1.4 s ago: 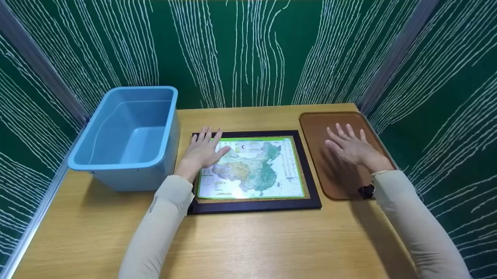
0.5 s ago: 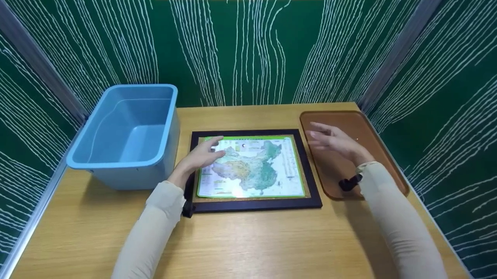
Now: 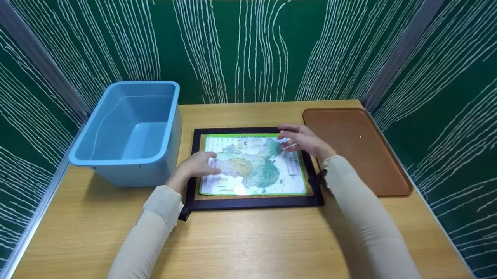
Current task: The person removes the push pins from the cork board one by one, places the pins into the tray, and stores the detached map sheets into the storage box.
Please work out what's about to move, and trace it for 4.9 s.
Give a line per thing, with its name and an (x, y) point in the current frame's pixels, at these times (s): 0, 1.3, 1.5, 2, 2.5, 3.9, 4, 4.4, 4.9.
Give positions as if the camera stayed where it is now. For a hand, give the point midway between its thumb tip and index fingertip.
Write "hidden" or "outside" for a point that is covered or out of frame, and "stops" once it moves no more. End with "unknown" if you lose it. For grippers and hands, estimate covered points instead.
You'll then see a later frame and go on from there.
left hand: (230, 162) (226, 180) (227, 179) (234, 177) stops
right hand: (290, 129) (259, 133) (259, 135) (259, 137) (254, 143) stops

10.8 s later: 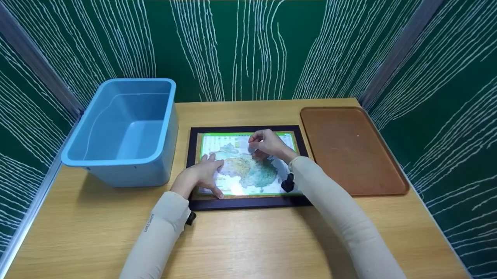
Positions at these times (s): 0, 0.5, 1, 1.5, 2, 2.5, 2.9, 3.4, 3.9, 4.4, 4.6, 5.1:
small red push pin: (250, 142) (265, 137) (299, 131) hidden hidden hidden hidden hidden hidden hidden hidden hidden
right hand: (260, 143) (275, 138) (309, 132) (349, 129) (362, 135) (361, 140) (358, 142) stops

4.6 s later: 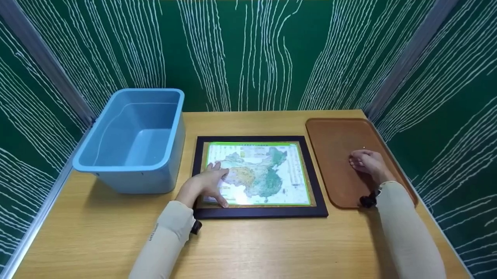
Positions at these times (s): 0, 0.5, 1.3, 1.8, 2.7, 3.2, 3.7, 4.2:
right hand: (361, 152) (361, 152) (342, 153) (326, 158) (319, 161) stops

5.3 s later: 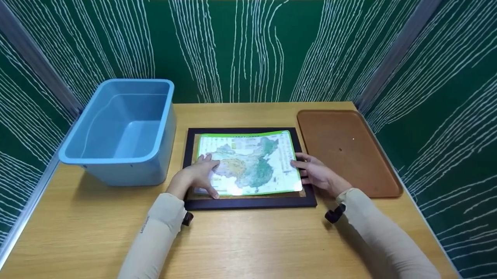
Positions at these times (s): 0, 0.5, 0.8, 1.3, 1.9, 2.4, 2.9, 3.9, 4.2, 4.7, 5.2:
left hand: (231, 177) (231, 177) (230, 177) (229, 177) (228, 176) (219, 158) (211, 149) (212, 153) stops

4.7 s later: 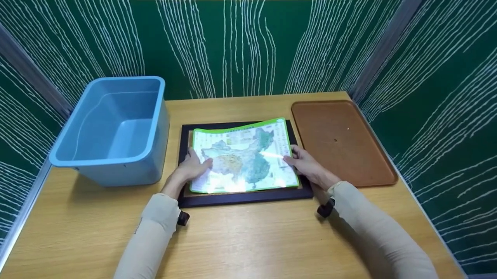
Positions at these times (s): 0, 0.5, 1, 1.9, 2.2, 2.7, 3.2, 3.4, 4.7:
green-bordered laminated map sheet: (242, 158) (242, 159) (244, 158) (244, 135) (233, 125) (221, 120) (208, 114) (204, 115) (183, 107)
left hand: (209, 151) (210, 153) (211, 154) (208, 129) (191, 116) (178, 117) (159, 116) (154, 119) (131, 117)
right hand: (293, 151) (293, 152) (294, 151) (301, 130) (298, 125) (287, 120) (276, 113) (273, 112) (251, 107)

